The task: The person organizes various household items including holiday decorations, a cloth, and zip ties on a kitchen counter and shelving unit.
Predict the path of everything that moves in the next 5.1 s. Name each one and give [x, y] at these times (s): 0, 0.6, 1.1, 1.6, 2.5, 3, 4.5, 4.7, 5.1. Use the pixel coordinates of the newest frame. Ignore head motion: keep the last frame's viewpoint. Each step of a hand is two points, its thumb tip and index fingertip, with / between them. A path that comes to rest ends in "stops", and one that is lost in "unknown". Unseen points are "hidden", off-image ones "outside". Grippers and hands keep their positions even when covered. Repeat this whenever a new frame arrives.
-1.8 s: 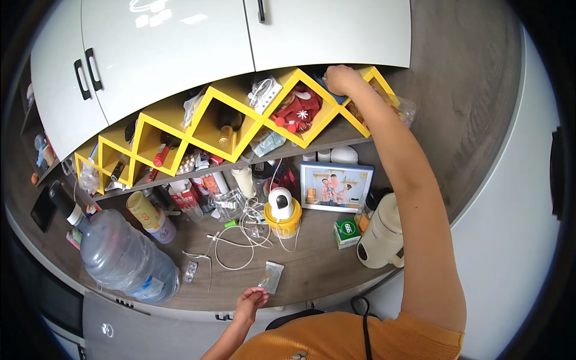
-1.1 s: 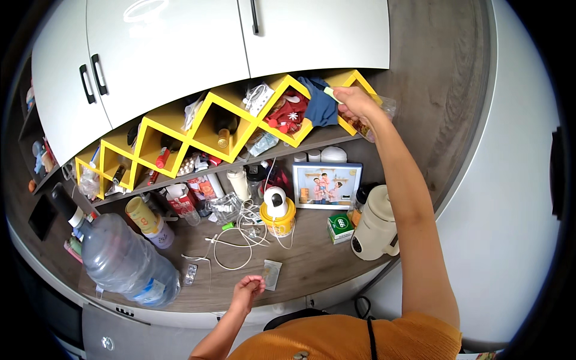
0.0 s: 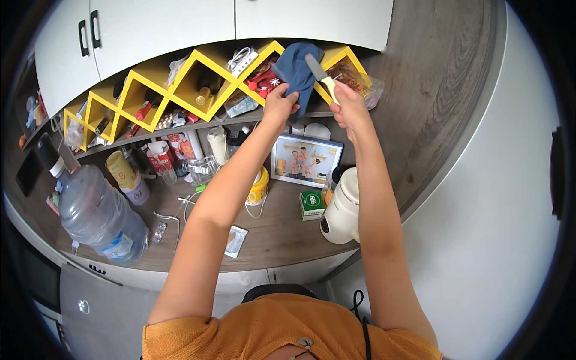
blue cloth: [297, 72] [228, 203] [189, 230] [197, 236] stops
knife with pale green handle: [326, 79] [297, 168] [271, 215] [285, 236] [281, 234] [285, 237] stops
small clear plastic packet: [235, 241] [235, 241] [235, 241] [235, 241] [238, 244] [242, 219] [246, 118] [250, 117] [240, 111]
left hand: [298, 93]/[298, 89] [223, 182]/[228, 175] [188, 228]/[189, 221] [225, 255]/[223, 250] [225, 255]/[225, 253] [220, 214]/[219, 213] [228, 151]/[228, 143] stops
right hand: [337, 88]/[330, 81] [309, 176]/[303, 171] [281, 219]/[279, 218] [292, 244]/[294, 236] [287, 243]/[285, 228] [251, 216]/[251, 222] [252, 117]/[259, 115] [258, 124]/[266, 117] [253, 119]/[253, 111]

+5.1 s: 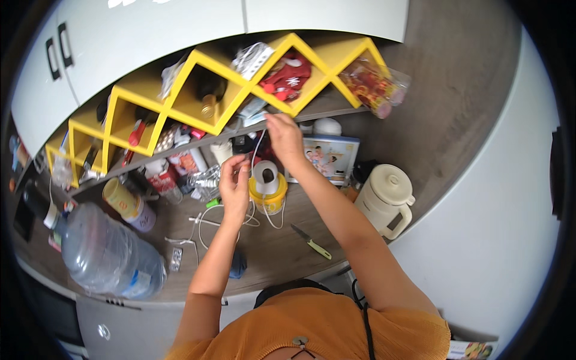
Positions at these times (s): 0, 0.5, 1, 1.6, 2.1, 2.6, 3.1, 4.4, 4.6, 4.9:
plastic-wrapped pack of red and gold tubes: [373, 87] [373, 87] [373, 87] [376, 86] [375, 83] [403, 108] [429, 148] [260, 286] [255, 292] [247, 296]
left hand: [245, 167]/[243, 158] [277, 169]/[277, 161] [266, 194]/[268, 189] [329, 139]/[329, 134] [361, 92]/[364, 105] [398, 116]/[396, 124] [425, 174]/[422, 182] [189, 306]/[200, 298] [195, 318]/[201, 309] [197, 324]/[197, 314]
right hand: [271, 124]/[269, 115] [344, 151]/[343, 142] [390, 133]/[394, 124] [395, 95]/[406, 87] [378, 87]/[394, 78] [414, 117]/[424, 106] [455, 176]/[462, 164] [318, 248]/[309, 244] [305, 247]/[298, 249] [270, 241]/[266, 230]

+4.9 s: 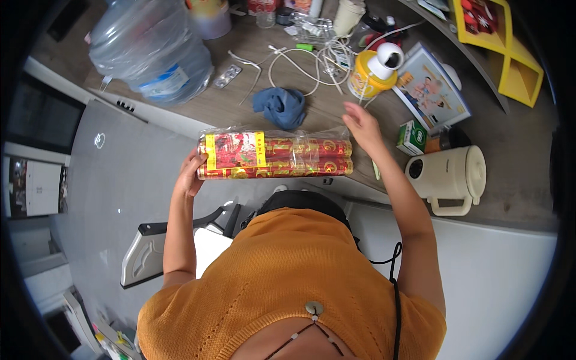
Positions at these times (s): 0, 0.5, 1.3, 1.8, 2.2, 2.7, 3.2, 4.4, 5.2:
blue cloth: [280, 107] [285, 99] [246, 135] [336, 124] [300, 132] [348, 129] [252, 136] [295, 134] [294, 133]
plastic-wrapped pack of red and gold tubes: [275, 155] [267, 144] [287, 140] [278, 138] [282, 140] [279, 136] [292, 134] [281, 141] [286, 141]
left hand: [204, 155]/[210, 145] [202, 151]/[206, 141] [221, 147]/[224, 140] [218, 143]/[222, 137] [221, 144]/[225, 139] [216, 143]/[221, 137] [224, 144]/[222, 129] [225, 139]/[219, 118] [225, 127]/[230, 124]
right hand: [344, 117]/[346, 104] [297, 87]/[296, 85] [244, 150]/[236, 128] [339, 132]/[337, 112] [290, 143]/[287, 123] [350, 141]/[347, 121] [254, 150]/[236, 130] [292, 133]/[284, 115] [285, 146]/[278, 129]

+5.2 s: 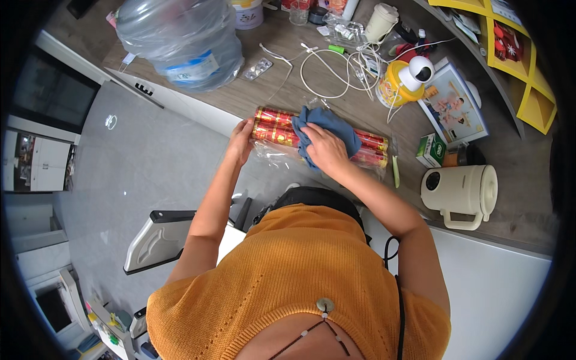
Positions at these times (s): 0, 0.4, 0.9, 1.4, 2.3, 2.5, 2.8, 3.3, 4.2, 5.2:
blue cloth: [326, 133] [290, 123] [376, 143] [373, 140] [377, 179] stops
plastic-wrapped pack of red and gold tubes: [311, 139] [324, 140] [314, 138] [310, 142] [313, 87] [323, 109] [328, 126] [325, 115] [321, 112] [346, 161]
left hand: [251, 120]/[257, 117] [252, 124]/[255, 119] [251, 122]/[258, 122] [256, 130]/[254, 129] [224, 111]/[232, 101] [242, 112]/[246, 102] [247, 110]/[253, 97] [240, 106]/[247, 96] [236, 97]/[238, 87] [251, 109]/[263, 100]
right hand: [312, 145]/[307, 127] [278, 135]/[270, 120] [375, 155]/[372, 135] [378, 139]/[370, 124] [340, 135]/[349, 98] [350, 123]/[353, 106] [369, 106]/[366, 100] [386, 116]/[386, 107] [401, 138]/[400, 134] [399, 131]/[390, 119]

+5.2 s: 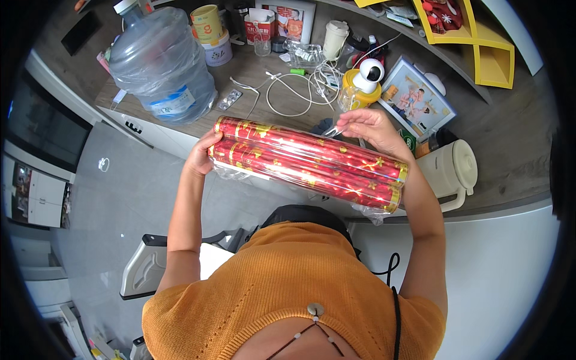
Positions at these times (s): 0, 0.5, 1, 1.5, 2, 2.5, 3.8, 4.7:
plastic-wrapped pack of red and gold tubes: [308, 165] [297, 158] [312, 147] [348, 140] [437, 126] [467, 103] [482, 55] [481, 46]
left hand: [220, 132]/[232, 125] [240, 134]/[240, 116] [247, 120]/[250, 105] [303, 63]/[307, 55] [445, 138]/[427, 90] [491, 136]/[485, 98] [494, 26]/[494, 37] [477, 4]/[481, 20]
right hand: [350, 127]/[341, 119] [328, 151]/[325, 117] [334, 154]/[336, 123] [371, 174]/[380, 151] [460, 151]/[456, 138] [496, 121]/[486, 111] [504, 29]/[489, 25] [491, 47]/[498, 34]

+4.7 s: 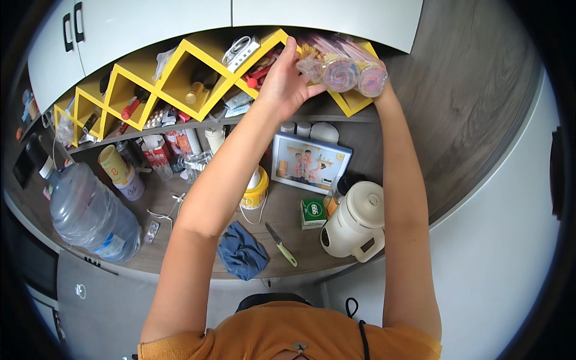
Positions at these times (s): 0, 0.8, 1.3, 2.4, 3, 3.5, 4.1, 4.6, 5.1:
blue cloth: [242, 250] [242, 250] [242, 250] [242, 250] [256, 244] [307, 205] [366, 125] [354, 93] [354, 93]
knife with pale green handle: [281, 244] [281, 244] [281, 244] [281, 241] [299, 248] [321, 240] [374, 169] [364, 104] [372, 101]
plastic-wrapped pack of red and gold tubes: [344, 67] [332, 52] [344, 53] [348, 63] stops
left hand: [292, 37]/[312, 49] [322, 59]/[302, 45] [331, 61]/[315, 55] [235, 266]/[230, 249] [245, 242]/[245, 231] [291, 200]/[296, 188] [345, 118]/[343, 107] [324, 142]/[326, 125] [233, 216]/[237, 214]
right hand: [344, 67]/[348, 43] [365, 67]/[372, 62] [371, 65]/[374, 66] [288, 257]/[290, 247] [308, 259]/[311, 255] [329, 254]/[332, 248] [377, 187]/[374, 175] [369, 116]/[366, 103] [383, 111]/[378, 99]

